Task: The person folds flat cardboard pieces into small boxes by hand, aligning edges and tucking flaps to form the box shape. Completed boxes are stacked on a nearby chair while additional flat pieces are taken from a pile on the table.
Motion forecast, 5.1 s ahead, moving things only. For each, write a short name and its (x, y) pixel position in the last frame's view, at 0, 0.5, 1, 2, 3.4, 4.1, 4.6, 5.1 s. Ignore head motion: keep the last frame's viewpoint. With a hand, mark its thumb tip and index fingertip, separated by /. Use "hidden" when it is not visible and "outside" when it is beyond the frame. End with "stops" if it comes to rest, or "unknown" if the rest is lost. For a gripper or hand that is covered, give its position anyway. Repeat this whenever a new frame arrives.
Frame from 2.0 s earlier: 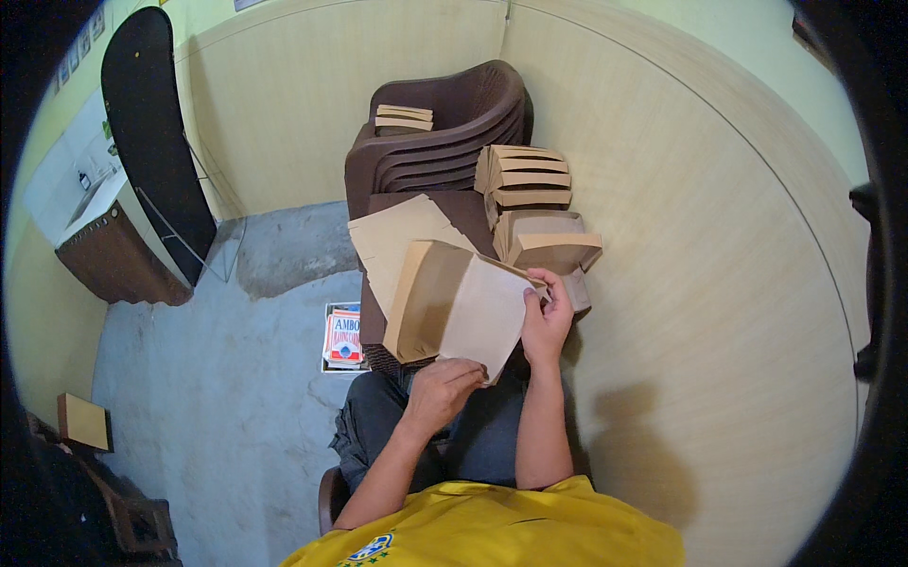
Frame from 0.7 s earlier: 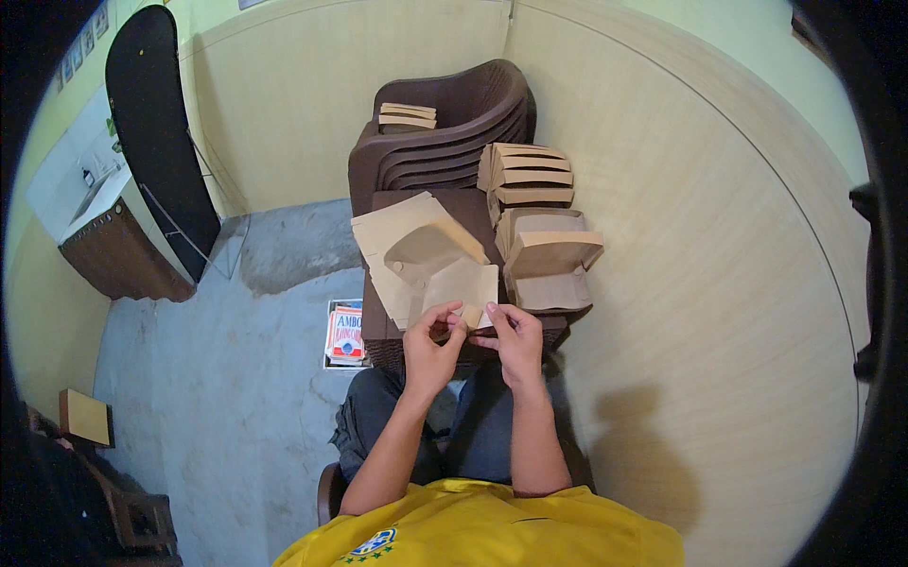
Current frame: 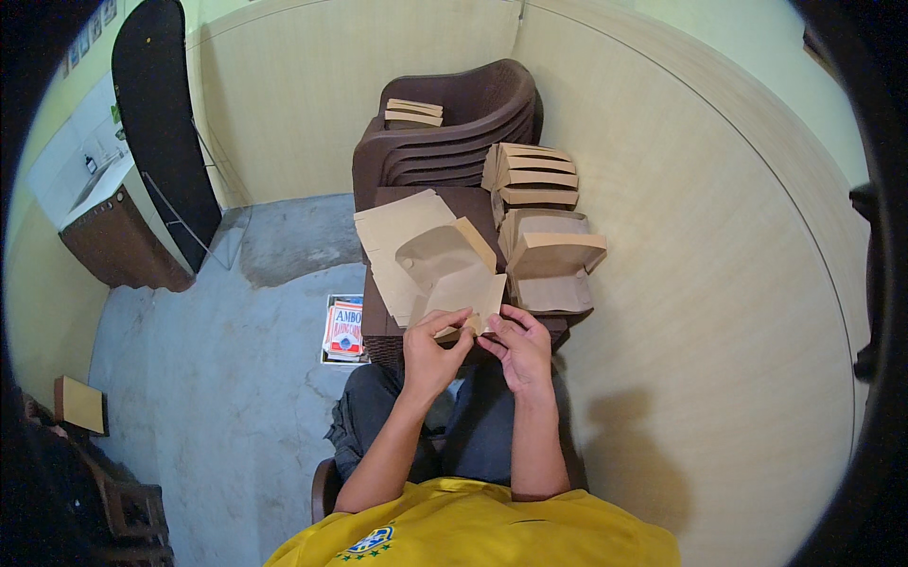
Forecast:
folded kraft cardboard clamshell box: (454, 275) (443, 283) (431, 302) (420, 331) (392, 309) (510, 299) (522, 321) (548, 315)
left hand: (468, 327)/(465, 310) (484, 341)/(480, 319) (481, 338)/(479, 323) (471, 339)/(476, 326) (448, 322)/(445, 318) (449, 315)/(475, 304) (481, 323)/(503, 313) (468, 293)/(478, 293)
right hand: (496, 316)/(497, 308) (497, 326)/(501, 320) (492, 325)/(495, 318) (487, 327)/(491, 307) (464, 332)/(459, 319) (517, 324)/(553, 297) (561, 328)/(557, 317) (585, 330)/(589, 314)

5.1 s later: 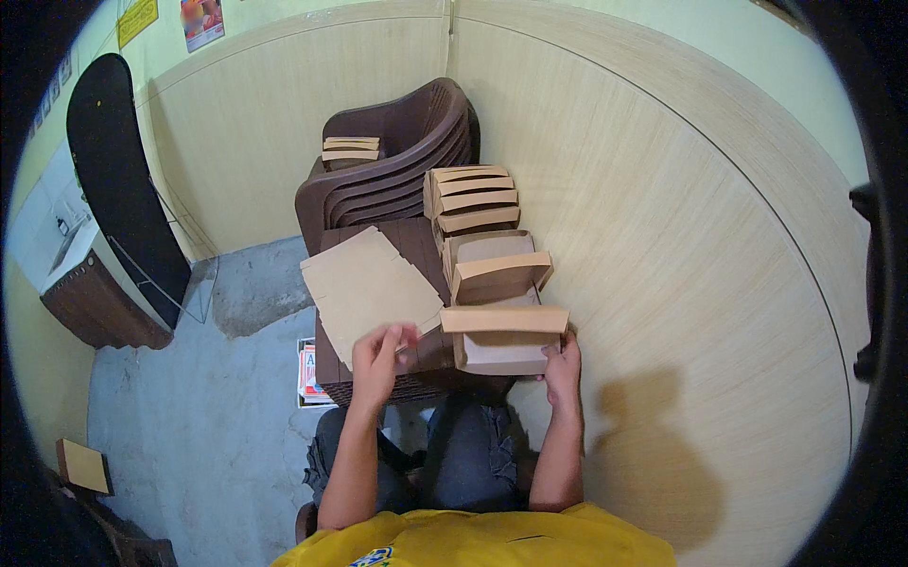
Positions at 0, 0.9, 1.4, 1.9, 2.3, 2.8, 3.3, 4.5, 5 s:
folded kraft cardboard clamshell box: (505, 337) (503, 286) (500, 284) (501, 279) (500, 281) (497, 281) (500, 295) stops
left hand: (406, 333)/(419, 331) (453, 276)/(452, 244) (464, 268)/(452, 243) (457, 268)/(466, 234) (468, 264)/(458, 231) (389, 358)/(367, 329) (387, 359)/(334, 321) (366, 368)/(330, 328) (362, 360)/(330, 329)
right hand: (544, 348)/(548, 330) (551, 315)/(552, 304) (532, 320)/(541, 303) (479, 338)/(484, 301) (480, 339)/(483, 301) (485, 317)/(489, 302) (411, 327)/(430, 291) (412, 360)/(418, 326) (412, 345)/(417, 323)

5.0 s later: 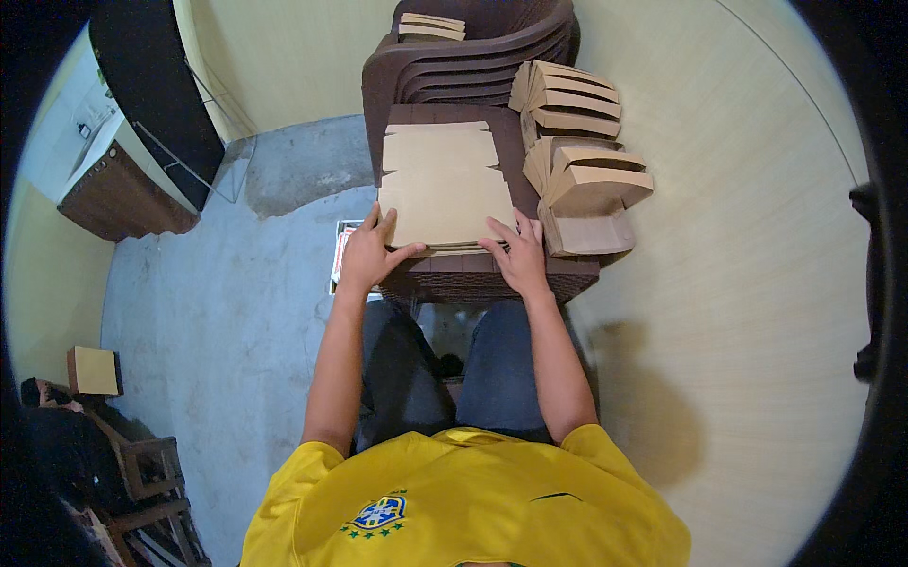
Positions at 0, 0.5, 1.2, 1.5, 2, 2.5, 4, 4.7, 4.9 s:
flat die-cut cardboard sheet: (444, 186) (444, 181) (445, 188) (443, 187) (441, 181) (441, 180) (387, 215) (381, 199) (380, 191)
left hand: (423, 251)/(388, 211) (424, 240)/(389, 215) (416, 244)/(396, 207) (424, 255)/(423, 233) (417, 239)/(410, 227) (425, 238)/(410, 232) (449, 222)/(445, 193) (452, 207)/(438, 194) (440, 214)/(437, 201)
right hand: (481, 242)/(490, 219) (480, 232)/(492, 220) (480, 235)/(487, 220) (475, 251)/(473, 230) (475, 235)/(483, 232) (476, 239)/(479, 235) (458, 200)/(479, 205) (468, 237)/(475, 202) (461, 231)/(472, 201)

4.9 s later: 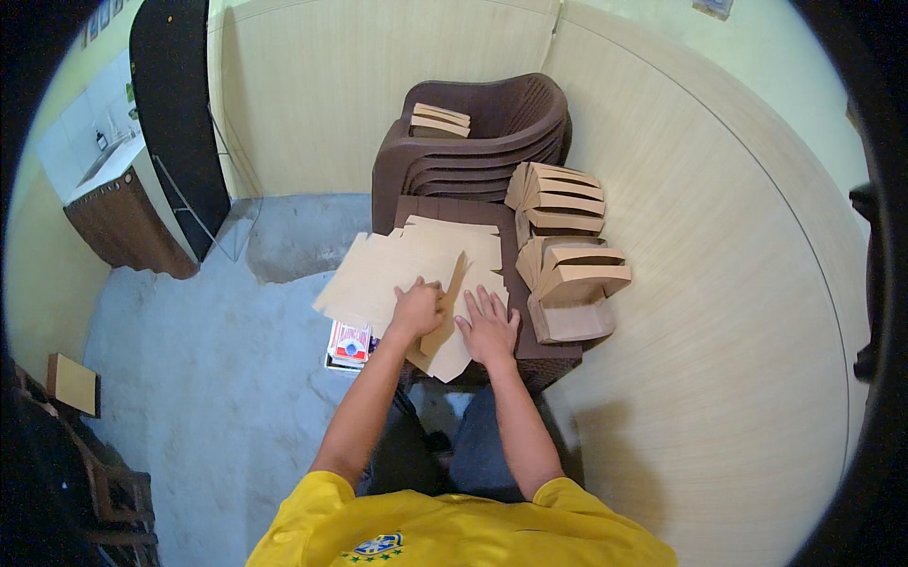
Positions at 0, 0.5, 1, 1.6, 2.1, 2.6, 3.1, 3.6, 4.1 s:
flat die-cut cardboard sheet: (386, 276) (309, 231) (334, 224) (339, 218) (380, 223) (446, 270) (442, 256) (444, 255) (436, 266)
stack of flat cardboard blanks: (463, 286) (433, 289) (439, 284) (454, 283) (453, 277) (458, 282) (445, 282) (447, 283) (447, 291)
left hand: (440, 302)/(438, 290) (320, 266)/(317, 248) (337, 265)/(333, 240) (347, 271)/(346, 248) (369, 283)/(378, 255) (420, 330)/(432, 301) (411, 334)/(378, 310) (422, 343)/(383, 304) (434, 362)/(397, 331)
right hand: (458, 319)/(469, 291) (435, 367)/(433, 300) (441, 332)/(429, 304) (410, 335)/(428, 303) (397, 327)/(422, 290) (451, 342)/(462, 317) (482, 322)/(505, 296) (480, 323)/(508, 293) (488, 325)/(515, 299)

